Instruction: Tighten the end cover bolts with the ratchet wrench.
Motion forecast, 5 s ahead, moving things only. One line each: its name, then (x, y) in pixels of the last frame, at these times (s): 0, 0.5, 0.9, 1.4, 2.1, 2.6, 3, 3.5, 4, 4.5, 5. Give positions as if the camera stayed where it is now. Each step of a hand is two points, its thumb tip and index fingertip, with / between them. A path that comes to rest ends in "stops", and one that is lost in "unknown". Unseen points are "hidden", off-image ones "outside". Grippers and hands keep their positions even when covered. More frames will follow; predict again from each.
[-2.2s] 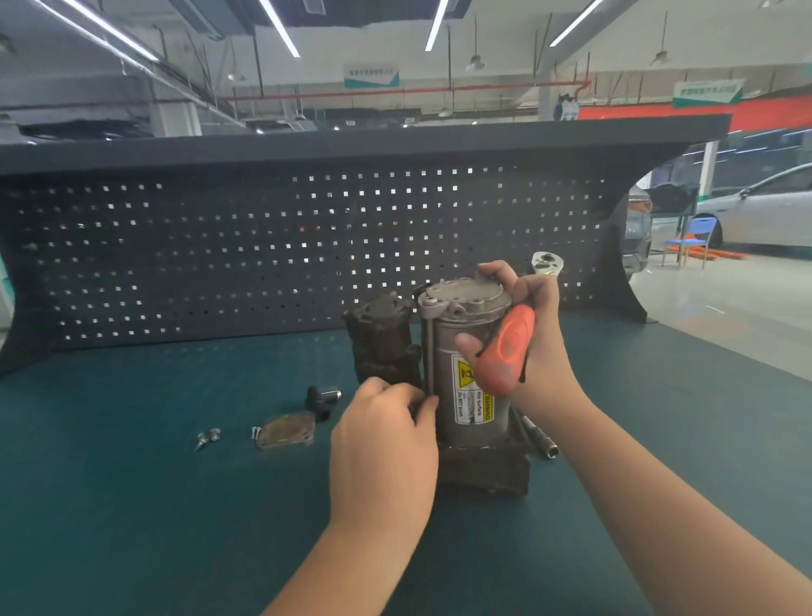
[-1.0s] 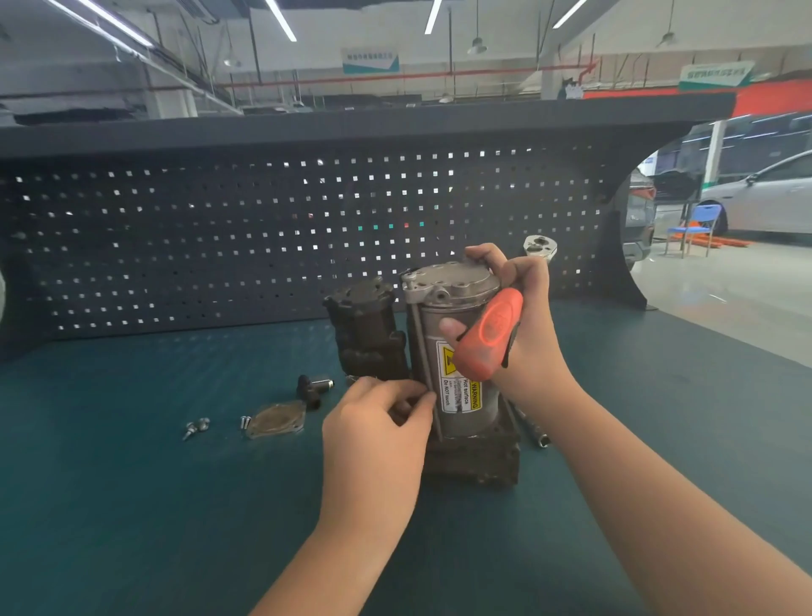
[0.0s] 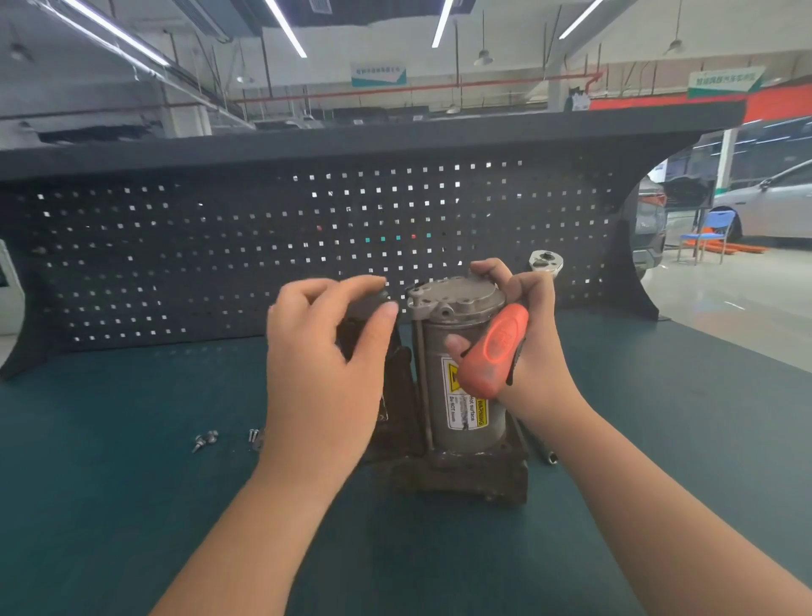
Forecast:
red-handled ratchet wrench: (511, 324) (512, 323) (511, 323) (512, 323) (510, 322) (510, 321) (511, 321) (510, 322) (515, 317) (643, 256) (669, 177)
metal compressor assembly with yellow warning label: (439, 387) (439, 389) (438, 391) (440, 389) (437, 389) (440, 389) (439, 389) (439, 390) (441, 387) (447, 389) (468, 380)
long end cover bolt: (422, 375) (423, 369) (425, 373) (425, 373) (421, 372) (427, 365) (425, 365) (425, 374) (442, 364) (442, 364) hidden
left hand: (387, 301)/(390, 284) (421, 280)/(429, 274) (413, 280)/(419, 265) (411, 285)/(417, 267) (410, 390)/(408, 378) (432, 379)/(436, 386) (426, 383)/(429, 383) (424, 387)/(427, 385) (415, 323)/(389, 307) (476, 304)/(466, 258) (512, 287)/(478, 286)
right hand: (445, 343)/(494, 291) (444, 341)/(495, 287) (443, 343)/(491, 291) (443, 342)/(494, 289) (441, 339)/(495, 289) (445, 337)/(497, 288) (444, 339)/(496, 291) (446, 336)/(496, 287) (447, 345)/(499, 290) (592, 222)/(574, 262) (662, 131)/(613, 179)

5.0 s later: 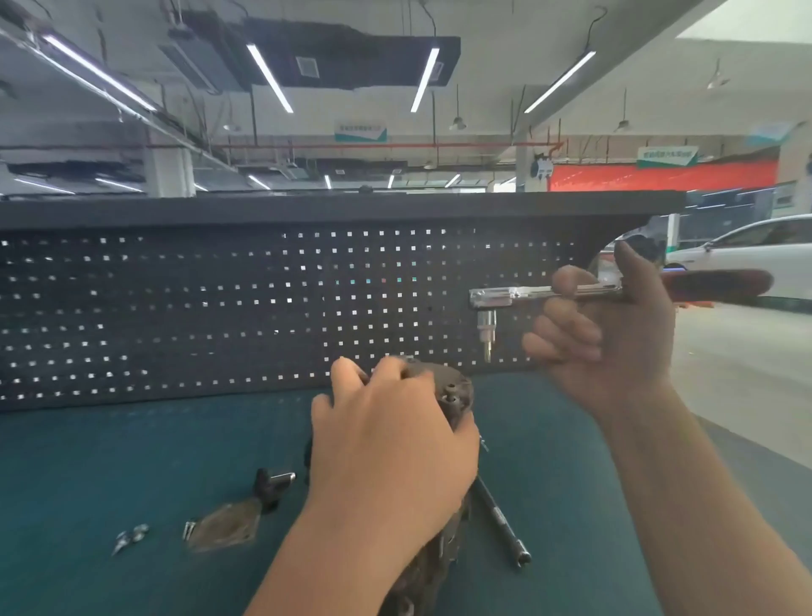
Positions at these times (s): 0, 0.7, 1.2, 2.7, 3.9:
red-handled ratchet wrench: (622, 290) (537, 398) (344, 385) (352, 336) (342, 336)
metal compressor assembly with yellow warning label: (425, 495) (413, 517) (197, 521) (173, 497) (178, 504)
long end cover bolt: hidden hidden hidden (92, 498) (49, 512)
left hand: (472, 393)/(439, 381) (434, 449)/(419, 356) (220, 436)/(222, 359) (237, 412)/(259, 367) (229, 349)/(257, 336)
right hand: (612, 244)/(569, 289) (495, 346)/(480, 401) (311, 345)/(289, 365) (290, 297)/(307, 319) (271, 301)/(299, 336)

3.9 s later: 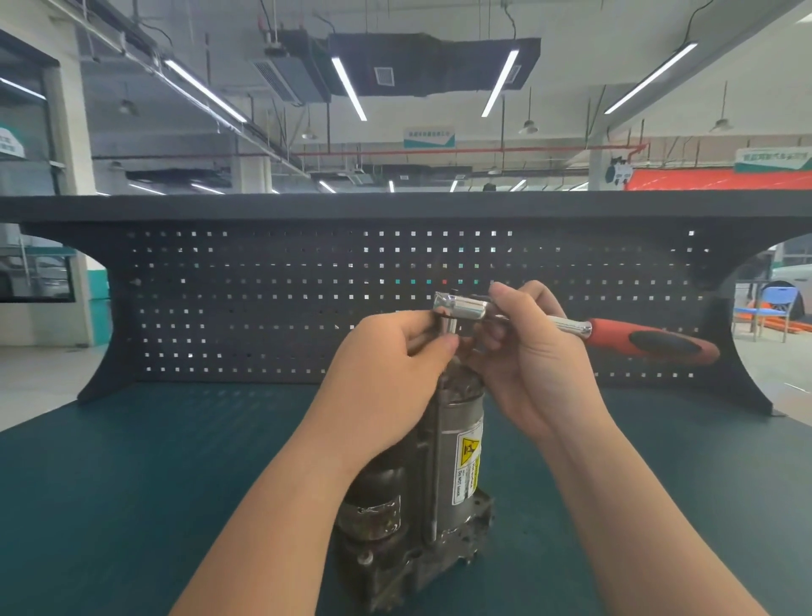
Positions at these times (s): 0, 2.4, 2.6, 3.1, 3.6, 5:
red-handled ratchet wrench: (574, 328) (556, 357) (574, 324) (552, 335) (392, 402) (585, 309)
left hand: (455, 334)/(487, 322) (456, 333)/(454, 368) (466, 332)/(471, 343) (446, 338)/(461, 353) (433, 350)/(449, 370) (459, 328)/(456, 354)
right hand: (484, 289)/(527, 325) (475, 312)/(453, 314) (535, 297)/(533, 302) (477, 286)/(484, 308) (398, 352)/(405, 342) (526, 278)/(519, 291)

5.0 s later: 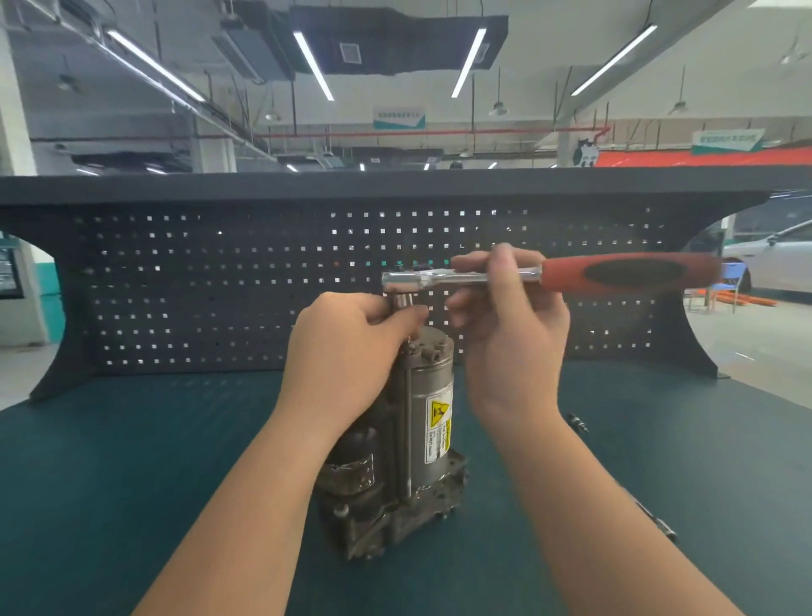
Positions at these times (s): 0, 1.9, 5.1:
red-handled ratchet wrench: (539, 274) (526, 273) (524, 286)
right hand: (484, 246)/(477, 259) (500, 248)/(496, 260) (505, 262)/(500, 262)

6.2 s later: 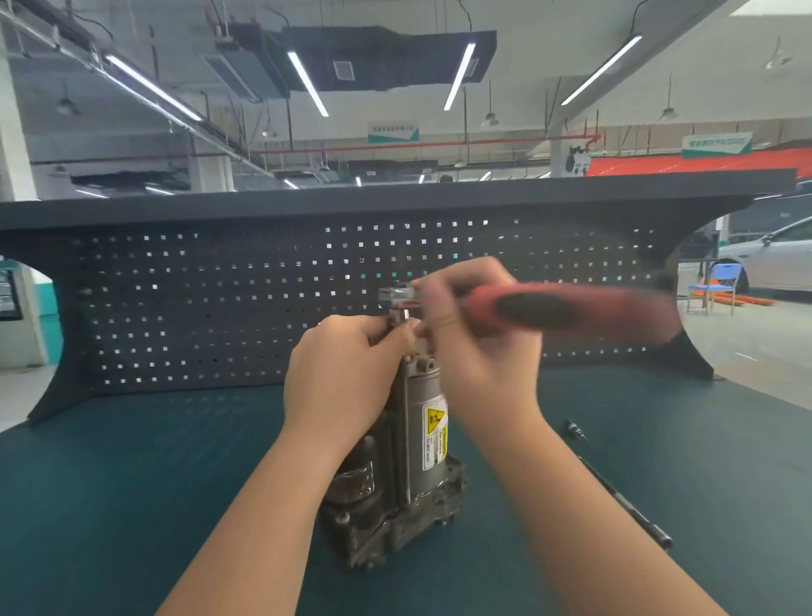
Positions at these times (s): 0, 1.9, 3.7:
red-handled ratchet wrench: (501, 306) (490, 282) (522, 292)
left hand: (404, 316)/(395, 371) (415, 319)/(411, 343) (414, 316)/(411, 354)
right hand: (434, 267)/(422, 289) (420, 284)/(429, 283) (447, 269)/(450, 267)

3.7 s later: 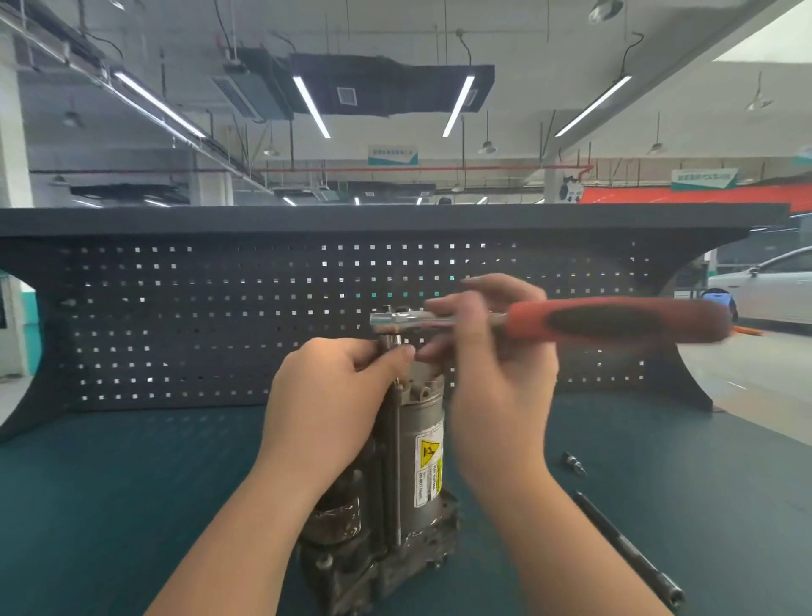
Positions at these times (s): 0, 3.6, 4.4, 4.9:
red-handled ratchet wrench: (527, 320) (529, 340) (482, 351) (522, 341)
left hand: (410, 342)/(406, 382) (414, 340)/(411, 371) (405, 333)/(414, 359) (404, 338)/(391, 374)
right hand: (447, 294)/(450, 291) (469, 299)/(469, 318) (407, 312)/(414, 326) (464, 302)/(453, 319)

